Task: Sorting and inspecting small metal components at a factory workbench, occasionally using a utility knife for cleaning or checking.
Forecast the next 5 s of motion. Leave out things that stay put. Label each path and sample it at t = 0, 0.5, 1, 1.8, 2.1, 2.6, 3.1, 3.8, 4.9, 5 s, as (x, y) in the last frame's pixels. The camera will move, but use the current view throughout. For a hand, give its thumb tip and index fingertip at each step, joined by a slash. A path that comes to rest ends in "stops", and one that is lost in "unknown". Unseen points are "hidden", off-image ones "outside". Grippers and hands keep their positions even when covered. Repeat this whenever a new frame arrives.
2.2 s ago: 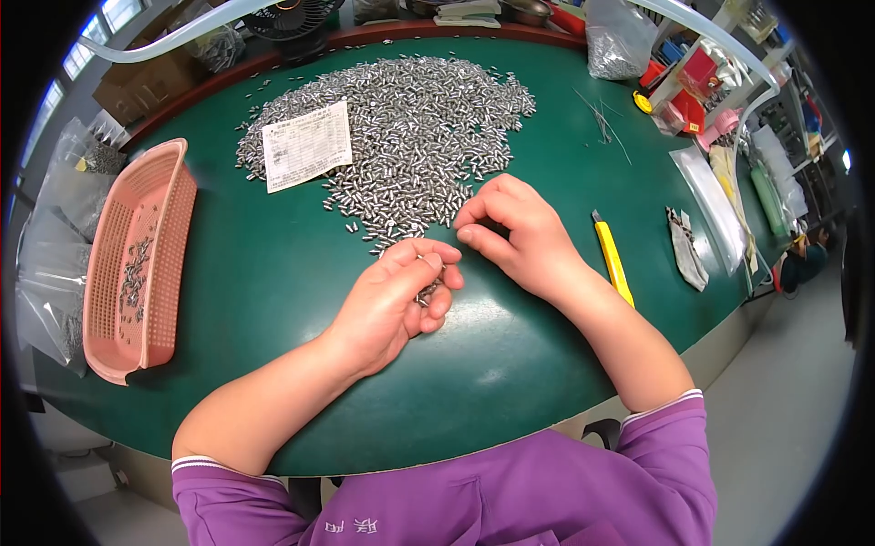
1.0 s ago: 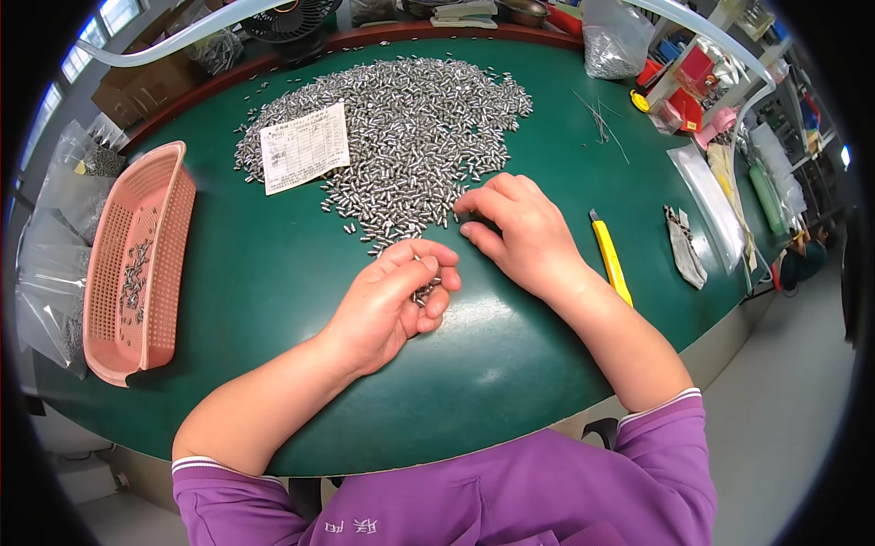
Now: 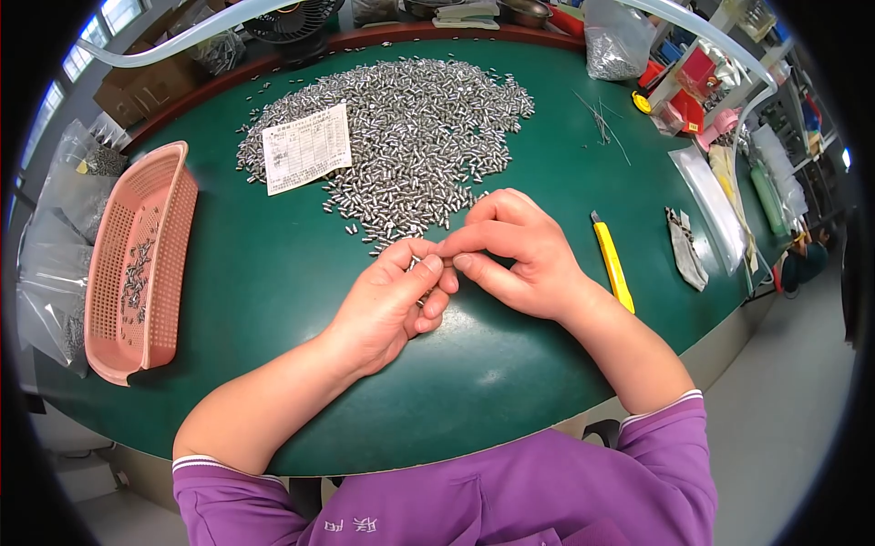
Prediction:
handful of small metal parts: (422, 293) (424, 291) (418, 270) (430, 287) (417, 270) (426, 289) (425, 285) (422, 293) (394, 250) (341, 218)
left hand: (436, 254)/(445, 257) (436, 258)/(447, 253) (443, 260)/(445, 255) (433, 251)/(454, 256) (445, 259)/(449, 252) (432, 250)/(449, 256) (427, 248)/(446, 257) (440, 254)/(444, 255) (391, 213)/(409, 222) (329, 183)/(344, 189)
right hand: (462, 257)/(450, 247) (493, 213)/(490, 205) (455, 259)/(454, 253) (498, 213)/(500, 202) (459, 254)/(459, 246) (473, 233)/(460, 217) (470, 237)/(471, 227) (460, 244)/(453, 237) (487, 211)/(484, 203) (485, 211)/(482, 204)

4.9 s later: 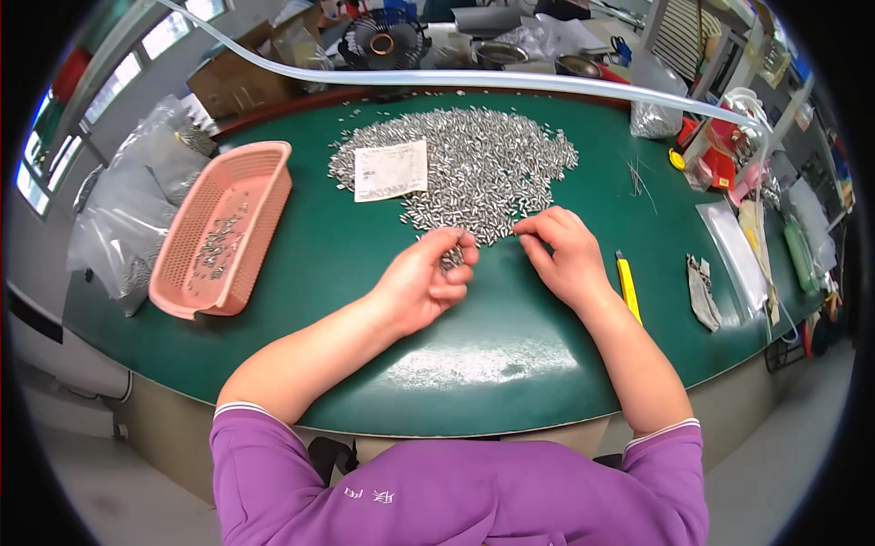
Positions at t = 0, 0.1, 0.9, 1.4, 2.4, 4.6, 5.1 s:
yellow utility knife: (628, 288) (628, 288) (630, 309) (631, 322) (557, 411) (660, 323) (662, 327)
handful of small metal parts: (451, 257) (415, 225) hidden hidden hidden hidden hidden
left hand: (453, 228)/(466, 237) (410, 197)/(420, 204) (297, 228)/(291, 224) (505, 373)/(507, 365) (506, 377)/(508, 371) unknown
right hand: (528, 239)/(526, 232) (527, 239)/(525, 232) (589, 243)/(591, 225) (642, 347)/(646, 321) (553, 451)/(557, 407) (632, 337)/(651, 309) (632, 338)/(648, 307)

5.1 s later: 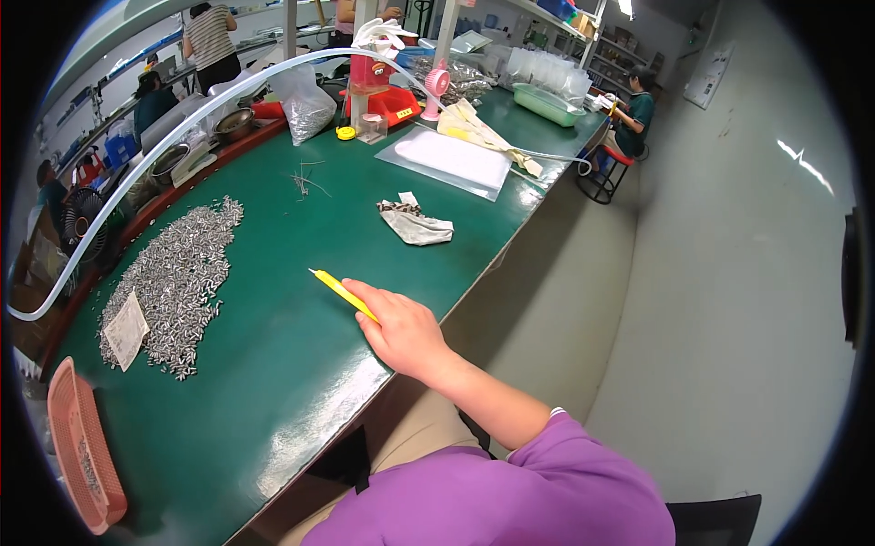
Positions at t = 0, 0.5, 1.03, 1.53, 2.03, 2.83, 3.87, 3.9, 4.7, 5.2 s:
yellow utility knife: (346, 295) (346, 288) (360, 268) (372, 252) stops
right hand: (362, 316)/(351, 282) (364, 310)/(355, 275) (326, 280)/(312, 254) (242, 219)/(231, 216) (233, 212)/(233, 195) (229, 242)/(224, 240) (217, 202)/(223, 191) (216, 201)/(222, 192) (208, 275)/(205, 260) (192, 264)/(182, 257)

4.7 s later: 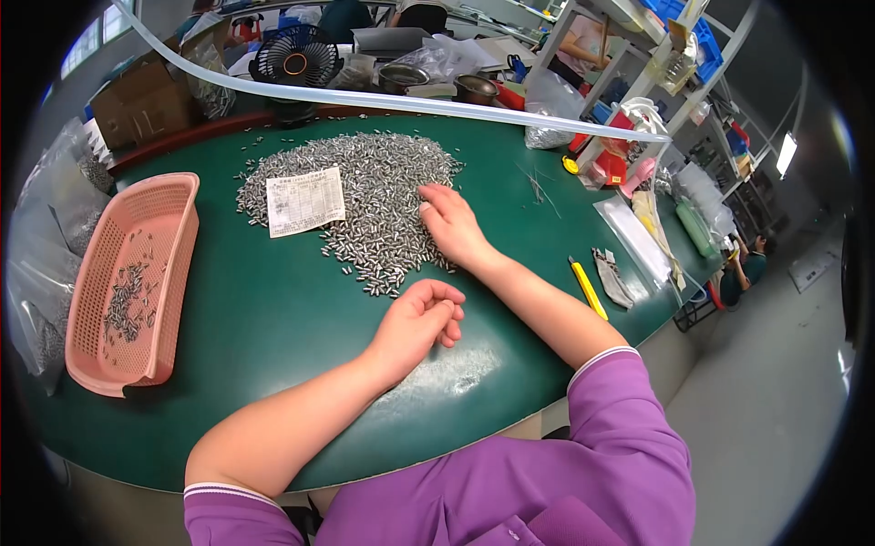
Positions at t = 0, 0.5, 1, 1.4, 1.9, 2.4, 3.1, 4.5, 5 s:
left hand: (450, 304)/(459, 300) (450, 305)/(458, 301) (396, 271)/(404, 263) unknown
right hand: (423, 207)/(420, 190) (461, 197)/(446, 181) (451, 397)/(434, 390) (457, 278)/(452, 269) (454, 302)/(453, 294) (450, 290)/(449, 285) (449, 285)/(448, 281) (444, 302)/(433, 281) (445, 293)/(441, 283)

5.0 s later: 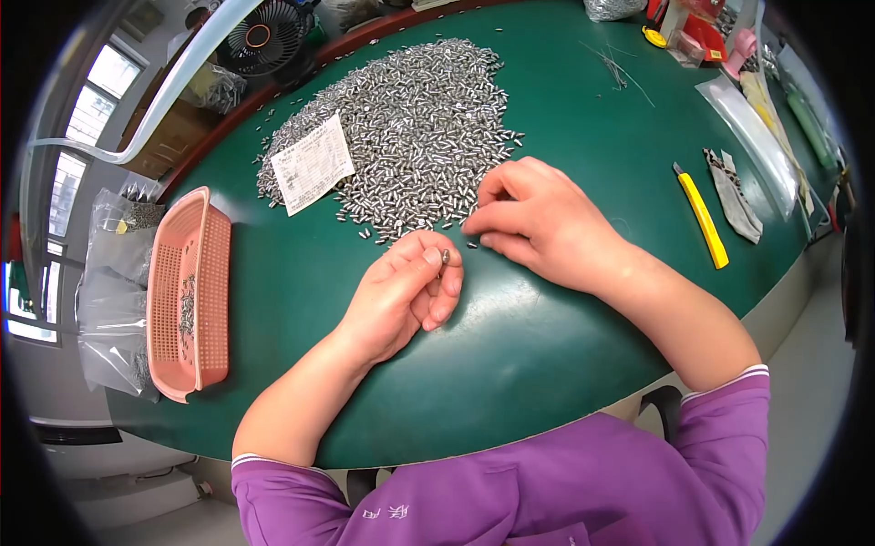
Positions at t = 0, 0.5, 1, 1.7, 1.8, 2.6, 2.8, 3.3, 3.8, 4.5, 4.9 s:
left hand: (436, 244)/(451, 256) (438, 249)/(450, 252) (449, 251)/(459, 248) (441, 247)/(459, 257) (440, 246)/(460, 257) (448, 253)/(465, 253) (440, 246)/(466, 252) (452, 253)/(465, 245) (448, 249)/(464, 251) (445, 245)/(467, 240) (452, 252)/(466, 246)
right hand: (492, 240)/(482, 229) (492, 252)/(486, 245) (486, 250)/(485, 239) (501, 220)/(500, 210) (503, 222)/(504, 214) (495, 214)/(490, 200) (507, 206)/(501, 195) (488, 239)/(487, 230) (498, 210)/(493, 198) (500, 221)/(499, 211) (477, 243)/(471, 230)

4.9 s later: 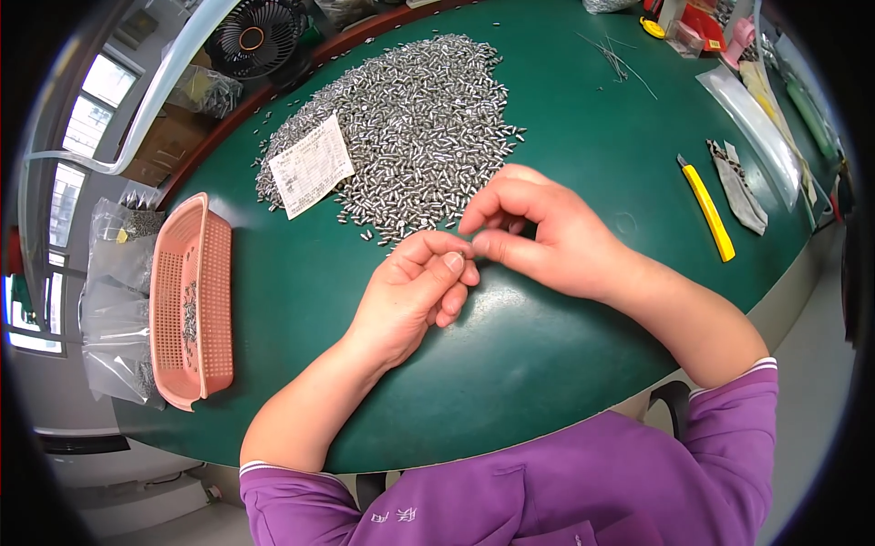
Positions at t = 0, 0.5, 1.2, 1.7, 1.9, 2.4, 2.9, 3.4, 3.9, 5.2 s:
left hand: (457, 252)/(471, 245) (447, 244)/(473, 247) (457, 256)/(466, 247) (439, 240)/(471, 241) (440, 239)/(470, 242) (458, 254)/(470, 250) (447, 244)/(472, 251) (453, 246)/(472, 249) (452, 249)/(471, 255) (432, 238)/(452, 237)
right hand: (482, 242)/(475, 229) (505, 218)/(500, 207) (483, 238)/(474, 223) (516, 195)/(507, 181) (513, 206)/(508, 195) (480, 257)/(472, 241) (505, 211)/(498, 200) (492, 226)/(491, 217) (495, 214)/(484, 202) (496, 335)/(492, 322)

